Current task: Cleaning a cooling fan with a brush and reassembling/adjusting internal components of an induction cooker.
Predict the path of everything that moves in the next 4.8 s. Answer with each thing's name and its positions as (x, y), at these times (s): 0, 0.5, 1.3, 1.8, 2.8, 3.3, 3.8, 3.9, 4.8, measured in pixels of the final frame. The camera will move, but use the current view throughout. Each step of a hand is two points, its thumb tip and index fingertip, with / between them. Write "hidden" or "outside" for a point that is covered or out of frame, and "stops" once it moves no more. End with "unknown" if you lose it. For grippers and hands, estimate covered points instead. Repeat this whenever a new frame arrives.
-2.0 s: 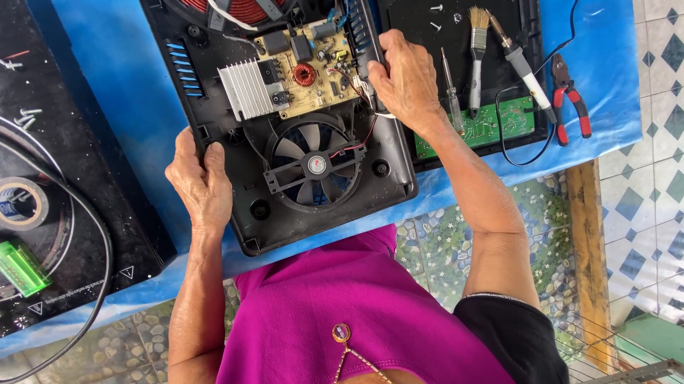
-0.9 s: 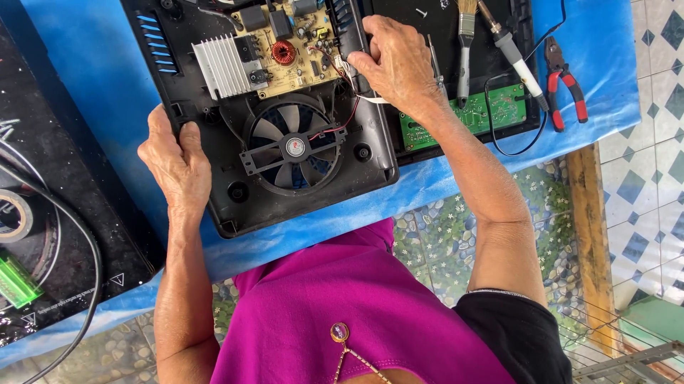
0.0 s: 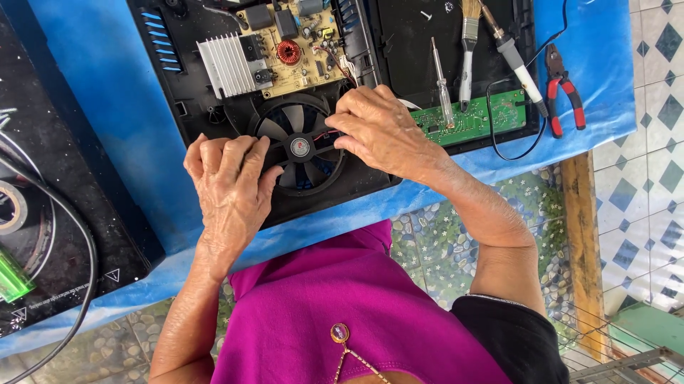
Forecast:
left hand: (280, 161)/(263, 141) (280, 158)/(267, 144) (297, 155)/(290, 138) (299, 156)/(289, 136) (289, 158)/(276, 144) (290, 160)/(279, 140) (269, 157)/(294, 138) (267, 156)/(295, 138) (292, 153)/(282, 140)
right hand: (333, 142)/(335, 125) (330, 143)/(335, 131) (312, 155)/(312, 138) (315, 152)/(312, 137) (318, 152)/(319, 132) (344, 121)/(343, 99) (350, 127)/(354, 115) (351, 120)/(357, 118) (323, 152)/(321, 129)

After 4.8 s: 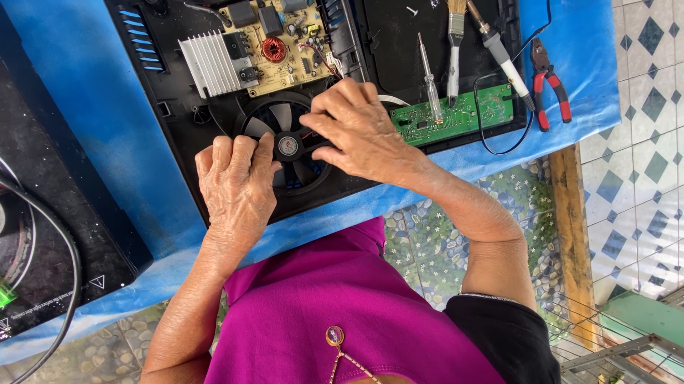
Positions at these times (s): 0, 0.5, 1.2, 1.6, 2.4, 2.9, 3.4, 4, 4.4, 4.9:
small silver screw: (411, 11) (411, 11) (411, 11) (411, 11) hidden hidden (411, 11) (338, 117) stops
left hand: (279, 152)/(268, 139) (278, 151)/(266, 140) (279, 144)/(270, 132) (281, 147)/(271, 133) (280, 153)/(269, 132) (270, 159)/(268, 142) (255, 167)/(239, 145) (289, 156)/(277, 122) (292, 150)/(279, 127) (294, 150)/(279, 127)
right hand: (312, 151)/(308, 127) (300, 149)/(304, 127) (297, 135)/(305, 117) (303, 140)/(312, 124) (384, 39)/(388, 31) (407, 15)/(416, 19) (420, 9)/(423, 10) (344, 118)/(343, 115) (336, 113)/(340, 118) (337, 111)/(341, 117)

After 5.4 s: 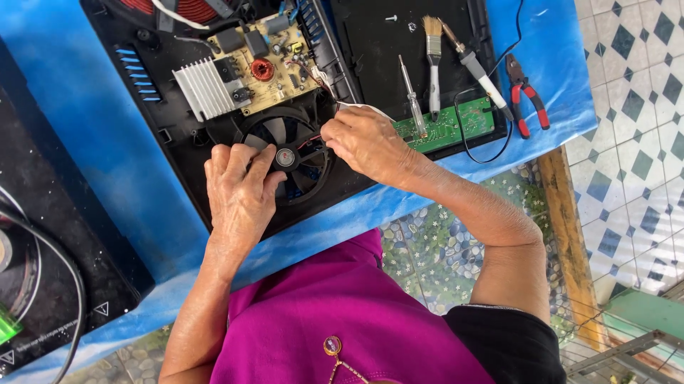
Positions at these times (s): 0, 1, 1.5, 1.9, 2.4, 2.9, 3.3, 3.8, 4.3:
right hand: (324, 142)/(329, 141) (325, 127)/(334, 130) (329, 135)/(329, 136) (324, 137)/(328, 138) (321, 131)/(335, 139) (319, 132)/(338, 135) (314, 135)/(334, 135) (324, 137)/(342, 124) (329, 132)/(339, 135)

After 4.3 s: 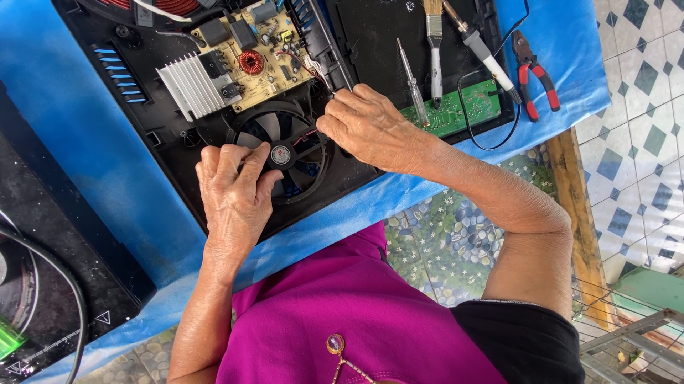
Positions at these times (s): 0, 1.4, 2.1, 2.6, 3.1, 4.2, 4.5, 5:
left hand: (282, 167)/(265, 147) (281, 166)/(265, 148) (282, 166)/(267, 147) (282, 167)/(266, 148) (283, 167)/(267, 147) (277, 168)/(266, 144) (279, 171)/(268, 145) (255, 189)/(229, 162)
right hand: (326, 126)/(336, 129) (316, 142)/(333, 134) (325, 128)/(337, 127) (322, 137)/(333, 128) (328, 129)/(340, 131) (418, 9)/(424, 7) outside/(407, 7) (291, 78)/(289, 84)

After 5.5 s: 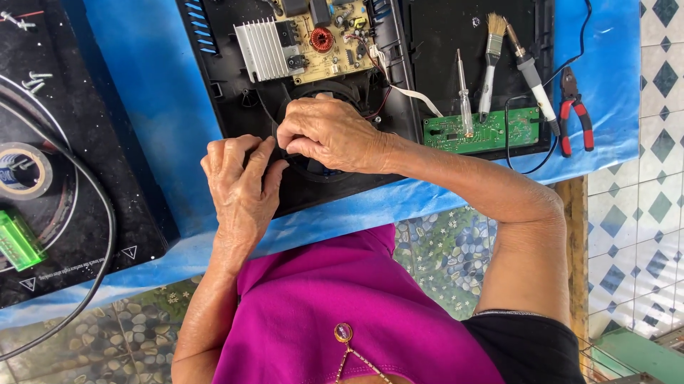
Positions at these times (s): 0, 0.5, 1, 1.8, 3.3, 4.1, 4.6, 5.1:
clear-handled screwdriver: (464, 94) (464, 94) (464, 94) (464, 94) (467, 91) (463, 78) (379, 122) (326, 148)
left hand: (281, 157)/(270, 144) (283, 155)/(275, 153) (283, 155)/(276, 157) (281, 154)/(277, 159) (287, 155)/(280, 155) (284, 156)/(278, 157) (286, 161)/(275, 157) (280, 157)/(275, 146)
right hand: (282, 146)/(287, 147) (279, 143)/(285, 143) (275, 147)/(287, 141) (279, 143)/(283, 140) (472, 92)/(476, 96) (476, 63)/(479, 67) (385, 134)/(391, 112) (327, 157)/(326, 142)

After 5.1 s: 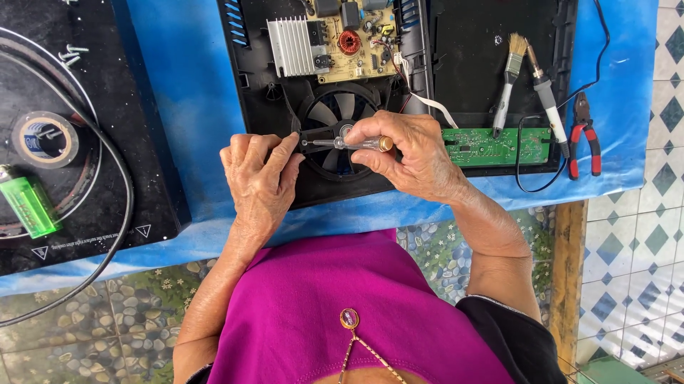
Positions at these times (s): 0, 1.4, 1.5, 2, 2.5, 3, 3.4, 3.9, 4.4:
clear-handled screwdriver: (347, 143) (336, 119) (335, 122) (308, 135) (311, 136) (313, 138) (311, 143) hidden hidden
right hand: (350, 152)/(350, 136) (324, 115)/(339, 85) (323, 120)/(333, 95) (296, 128)/(303, 119) (302, 147)/(283, 125) (325, 142)/(288, 123) (309, 142)/(280, 133) (297, 122)/(293, 114) (279, 140)/(295, 123)

